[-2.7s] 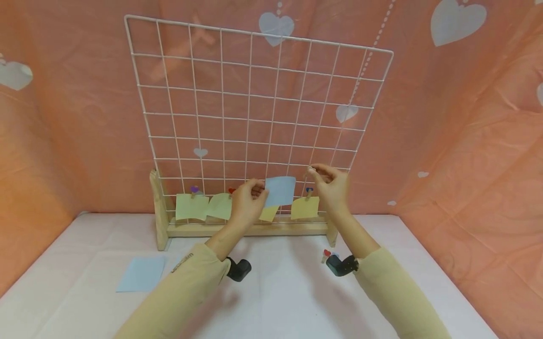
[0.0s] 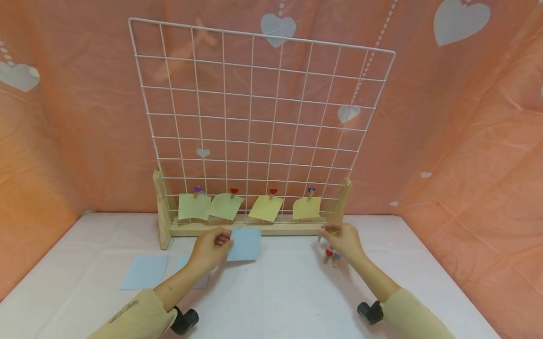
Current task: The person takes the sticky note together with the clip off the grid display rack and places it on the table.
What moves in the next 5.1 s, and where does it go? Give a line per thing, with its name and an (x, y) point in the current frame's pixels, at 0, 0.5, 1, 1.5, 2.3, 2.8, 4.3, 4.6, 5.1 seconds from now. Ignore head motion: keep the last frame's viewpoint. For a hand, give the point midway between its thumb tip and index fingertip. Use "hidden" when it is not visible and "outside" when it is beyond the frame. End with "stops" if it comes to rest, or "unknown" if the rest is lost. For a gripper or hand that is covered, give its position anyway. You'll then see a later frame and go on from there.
blue sticky note: (244, 245) (241, 256) (238, 264) (235, 269) (228, 270) stops
wooden clip with pale top: (321, 235) (319, 247) (317, 251) (318, 252) stops
left hand: (229, 241) (224, 250) (221, 260) (219, 266) (216, 256) (203, 235) (177, 212) (175, 210) (174, 207)
right hand: (318, 230) (317, 241) (316, 245) (317, 246) (316, 238) (301, 222) (240, 206) (229, 205) (213, 199)

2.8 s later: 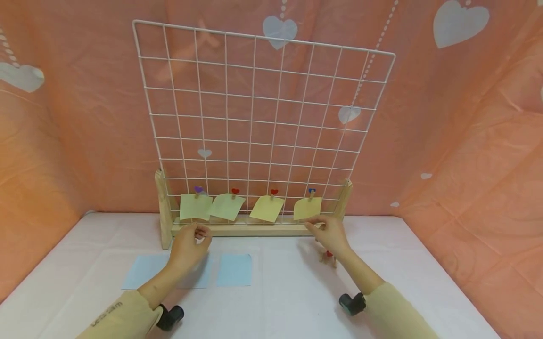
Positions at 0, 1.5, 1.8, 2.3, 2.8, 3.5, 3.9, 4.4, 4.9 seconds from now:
left hand: (205, 235) (179, 212) (177, 210) (176, 207) (177, 206) (177, 206) (177, 205) (176, 209) (174, 213)
right hand: (302, 223) (241, 206) (231, 205) (215, 199) (205, 193) (195, 189) (195, 190) (201, 190) (206, 193)

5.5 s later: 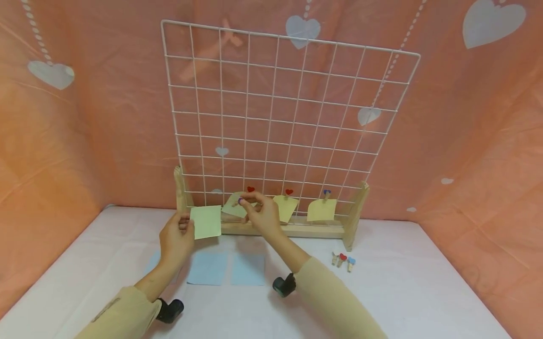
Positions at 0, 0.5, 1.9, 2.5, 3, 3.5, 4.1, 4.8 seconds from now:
green sticky note: (206, 222) (208, 226) (228, 238) (242, 241) (255, 246) (266, 253) (276, 257) (285, 263)
wooden clip with purple heart: (238, 202) (256, 205) (289, 223) (305, 231) (317, 239) (333, 243) (347, 249) (362, 257)
left hand: (188, 219) (190, 224) (210, 233) (225, 238) (238, 240) (249, 246) (259, 252) (267, 259)
right hand: (236, 200) (252, 202) (286, 221) (300, 228) (313, 233) (326, 240) (340, 249) (354, 257)

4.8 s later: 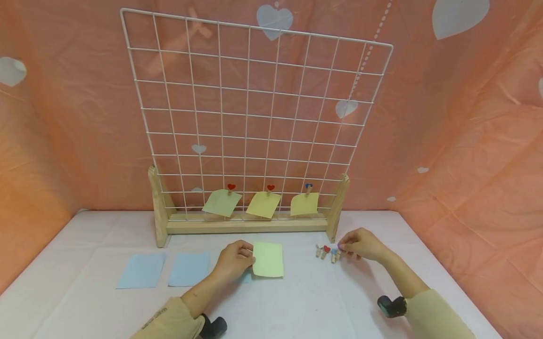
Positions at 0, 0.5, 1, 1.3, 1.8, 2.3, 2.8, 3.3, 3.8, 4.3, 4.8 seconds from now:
left hand: (250, 256) (254, 260) (254, 261) (252, 268) (245, 248) (229, 231) (215, 222) (205, 216) (199, 211) (201, 205) (205, 203)
right hand: (336, 249) (341, 255) (343, 256) (342, 250) (330, 232) (311, 219) (296, 214) (277, 208) (261, 203) (241, 197) (231, 190)

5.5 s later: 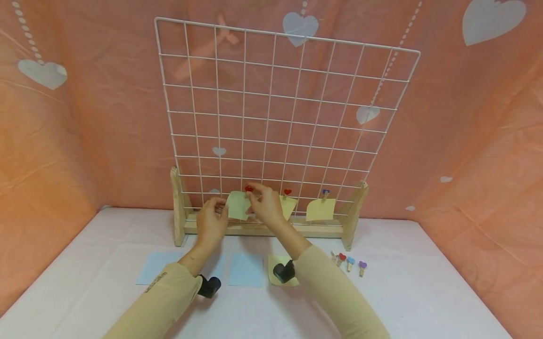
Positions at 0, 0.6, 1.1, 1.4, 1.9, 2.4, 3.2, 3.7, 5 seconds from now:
green sticky note with curled corner: (238, 205) (239, 206) (237, 211) (233, 215) (231, 222) (227, 231) (217, 238) (208, 246) (182, 281)
wooden clip with red heart: (249, 191) (249, 193) (254, 194) (260, 199) (271, 205) (287, 215) (310, 230) (321, 241) (327, 253)
left hand: (223, 205) (224, 206) (220, 213) (216, 216) (213, 222) (212, 231) (200, 239) (191, 247) (164, 279)
right hand: (243, 188) (245, 190) (251, 190) (256, 194) (268, 203) (282, 214) (305, 228) (316, 238) (323, 251)

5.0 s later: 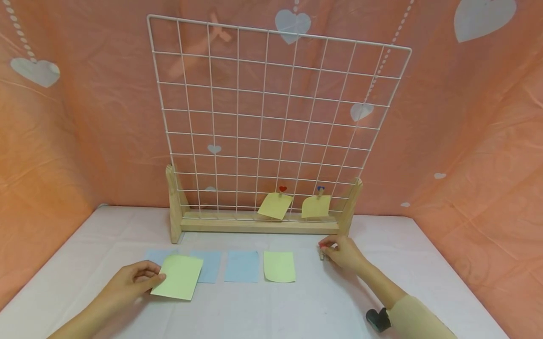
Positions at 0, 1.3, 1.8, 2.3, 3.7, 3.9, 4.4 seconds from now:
green sticky note with curled corner: (178, 278) (147, 308) (142, 309) (141, 309) (156, 302) (156, 302) hidden
left hand: (160, 276) (127, 308) (126, 309) (128, 303) (198, 232) (204, 229) (219, 220)
right hand: (319, 248) (316, 243) (314, 243) (311, 239) (301, 217) (300, 215) (295, 207)

